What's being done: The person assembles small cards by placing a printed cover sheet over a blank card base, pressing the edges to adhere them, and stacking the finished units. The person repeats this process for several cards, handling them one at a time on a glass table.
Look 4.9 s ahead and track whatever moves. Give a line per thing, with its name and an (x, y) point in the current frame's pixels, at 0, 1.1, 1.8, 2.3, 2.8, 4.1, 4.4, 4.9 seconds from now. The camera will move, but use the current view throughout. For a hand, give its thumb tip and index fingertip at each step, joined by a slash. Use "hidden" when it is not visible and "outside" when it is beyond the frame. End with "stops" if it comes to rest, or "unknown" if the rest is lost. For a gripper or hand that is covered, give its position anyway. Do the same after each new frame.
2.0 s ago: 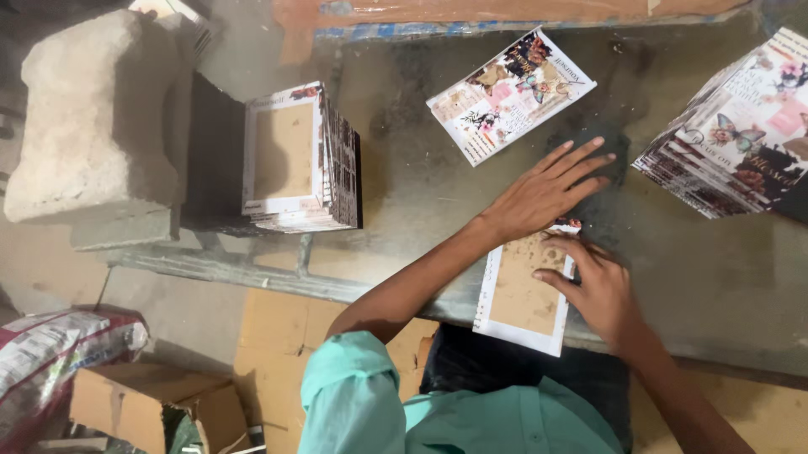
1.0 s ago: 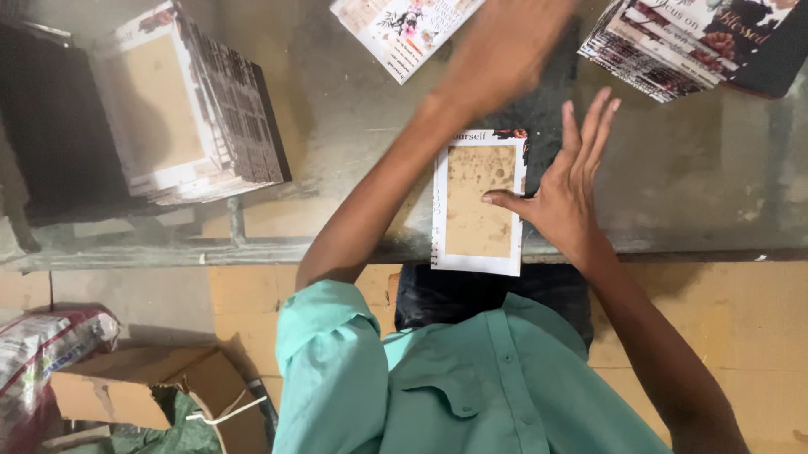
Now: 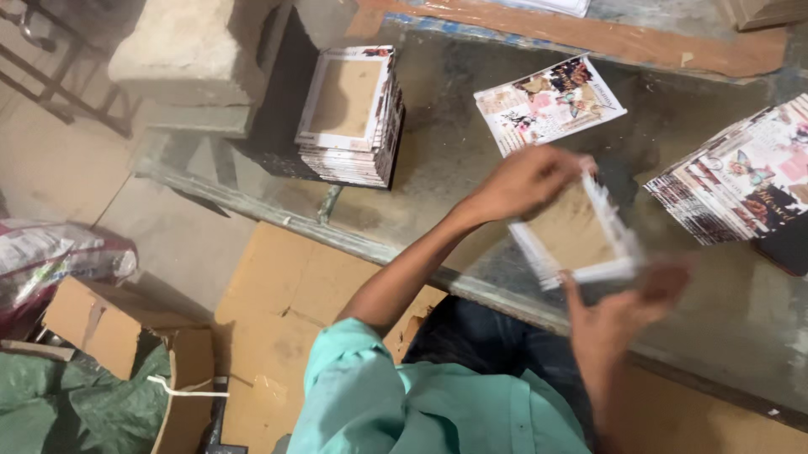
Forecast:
card with printed cover and brown cardboard back: (574, 227) (566, 189) (550, 256) (550, 257) (552, 258) (548, 277) (548, 280) (547, 260)
left hand: (585, 168)/(587, 174) (535, 175)/(545, 161) (536, 196)/(551, 206) (531, 183)/(543, 210) (534, 184)/(542, 210) (534, 242)/(556, 189) (539, 248)/(558, 227) (533, 230)/(547, 204)
right hand: (554, 279)/(665, 261) (593, 269)/(577, 276) (622, 217)/(607, 225) (618, 214)/(603, 216) (606, 219)/(605, 219) (591, 240)/(589, 228) (556, 286)/(582, 205) (553, 270)/(564, 216)

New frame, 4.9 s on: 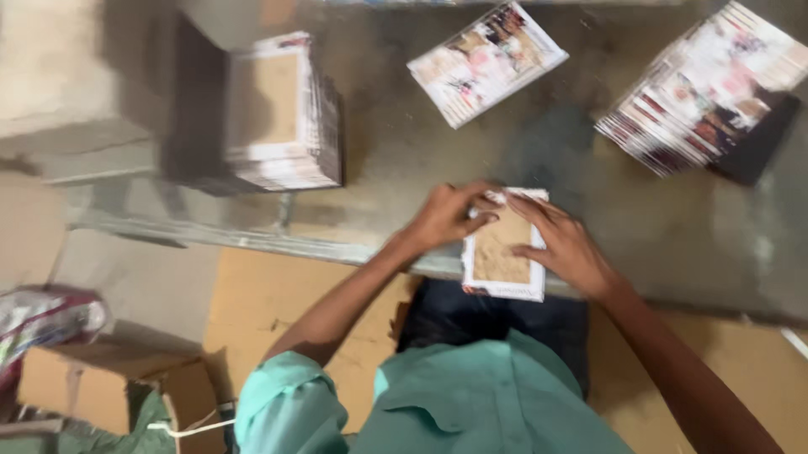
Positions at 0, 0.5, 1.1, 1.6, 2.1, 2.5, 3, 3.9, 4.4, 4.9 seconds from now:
card with printed cover and brown cardboard back: (505, 245) (508, 247) (507, 256) (507, 243) (271, 123) (278, 91) stops
card with floral butterfly printed cover: (487, 63) (487, 63) (487, 63) (487, 63) (487, 63) (487, 63) (502, 132) (492, 206) (487, 213) (484, 202)
left hand: (487, 218)/(494, 189) (530, 127)/(536, 104) (583, 146)/(586, 123) (555, 157)/(538, 127) (309, 124)/(281, 117) (445, 122)/(439, 93) (493, 191)/(485, 177) (453, 197)/(449, 189) (433, 197)/(435, 193) (486, 238)/(482, 216)
right hand: (512, 253)/(512, 199) (509, 259)/(531, 215) (503, 267)/(573, 201) (481, 285)/(552, 212) (500, 259)/(538, 228) (513, 258)/(531, 233) (518, 254)/(536, 235) (484, 220)/(485, 191) (478, 230)/(485, 199) (518, 232)/(513, 222)

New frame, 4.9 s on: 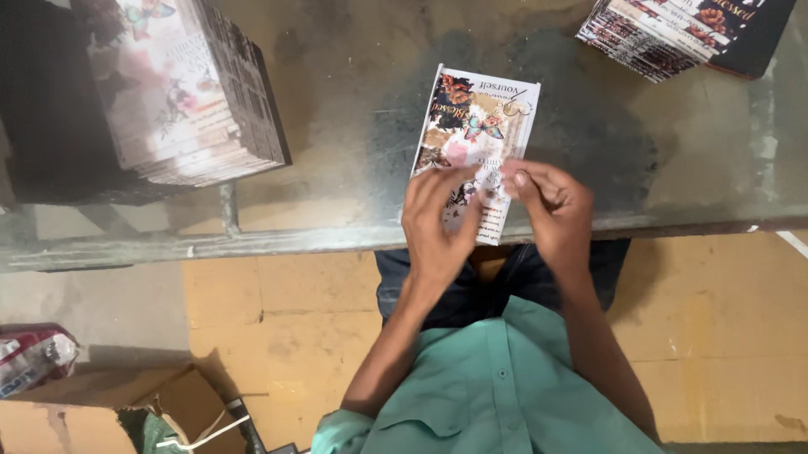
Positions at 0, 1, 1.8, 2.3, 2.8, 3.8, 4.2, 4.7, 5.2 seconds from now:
card with floral butterfly printed cover: (472, 151) (499, 152) (506, 141) (506, 141) (506, 141) (535, 119) (532, 113) (528, 117) (528, 119)
left hand: (483, 194)/(473, 170) (465, 81)/(461, 81) (556, 184)/(560, 151) (539, 196)/(548, 178) (542, 186)/(560, 164) (479, 90)/(485, 77) (505, 99)/(508, 90) (500, 103)/(504, 88) (478, 86)/(485, 75)
right hand: (517, 176)/(509, 164) (511, 172)/(514, 152) (572, 165)/(542, 146) (542, 189)/(534, 174) (559, 177)/(545, 165) (505, 187)/(510, 160) (503, 181)/(510, 156) (502, 186)/(510, 156) (500, 192)/(508, 156)

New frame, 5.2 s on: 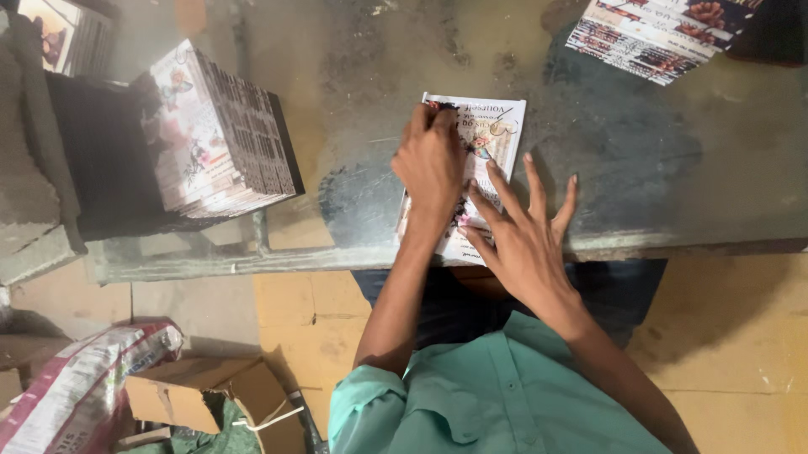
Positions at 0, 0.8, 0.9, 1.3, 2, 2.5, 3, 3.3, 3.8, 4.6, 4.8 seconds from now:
card with floral butterfly printed cover: (461, 178) (459, 179) (459, 175) (461, 171) (460, 170) (455, 174) (454, 176) (453, 178) (445, 184) (455, 182) (457, 182)
left hand: (442, 129)/(449, 117) (470, 152)/(454, 109) (486, 165)/(466, 114) (482, 162)/(466, 116) (484, 168)/(468, 127) (484, 172)/(465, 129) (481, 171)/(466, 127) (455, 163)/(464, 141) (458, 137)/(449, 127) (467, 134)/(459, 123) (468, 131)/(463, 124)

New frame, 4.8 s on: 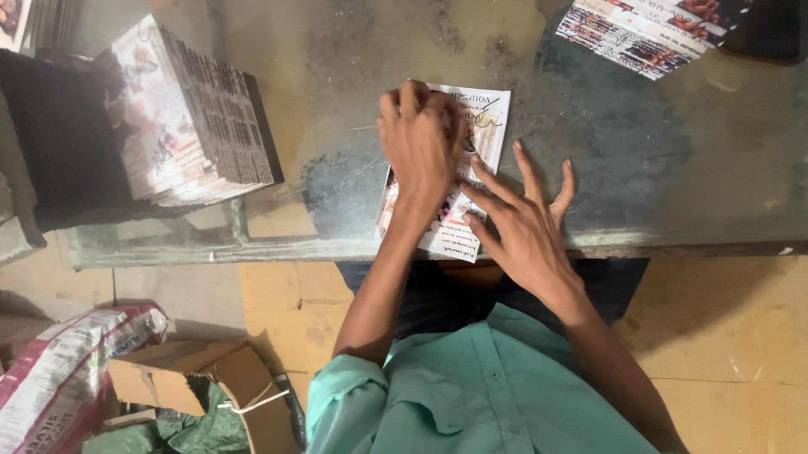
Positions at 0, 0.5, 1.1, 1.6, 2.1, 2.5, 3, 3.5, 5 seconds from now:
left hand: (459, 115)/(454, 107) (467, 130)/(463, 121) (461, 126)/(454, 116) (459, 125)/(453, 119) (457, 136)/(454, 120) (462, 132)/(463, 121) (478, 111)/(475, 103) (481, 117)/(478, 106) (483, 131)/(480, 121)

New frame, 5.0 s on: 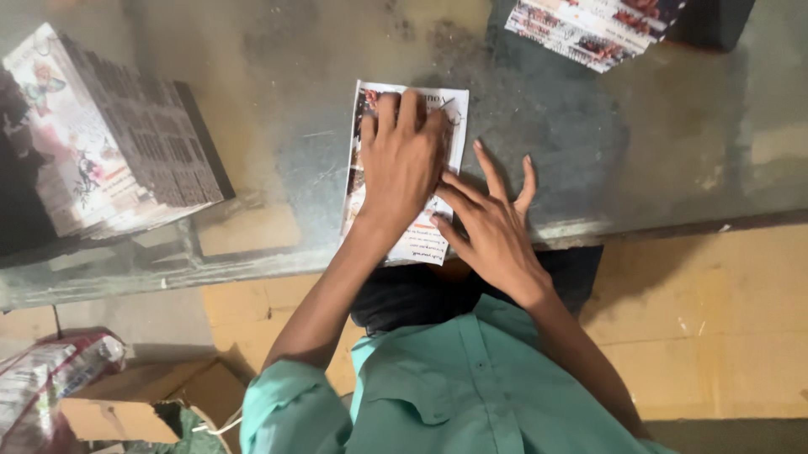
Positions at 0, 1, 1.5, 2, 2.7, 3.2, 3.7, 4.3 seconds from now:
left hand: (438, 132)/(434, 122) (437, 123)/(432, 115) (436, 120)/(433, 110) (450, 138)/(447, 134) (424, 142)/(423, 127) (420, 191)/(426, 175) (395, 137)/(394, 121) (391, 136)/(384, 123)
right hand: (435, 218)/(434, 185) (435, 222)/(434, 191) (433, 221)/(433, 191) (436, 218)/(439, 187) (438, 221)/(444, 186) (439, 219)/(452, 180) (437, 226)/(466, 179) (432, 225)/(457, 177)

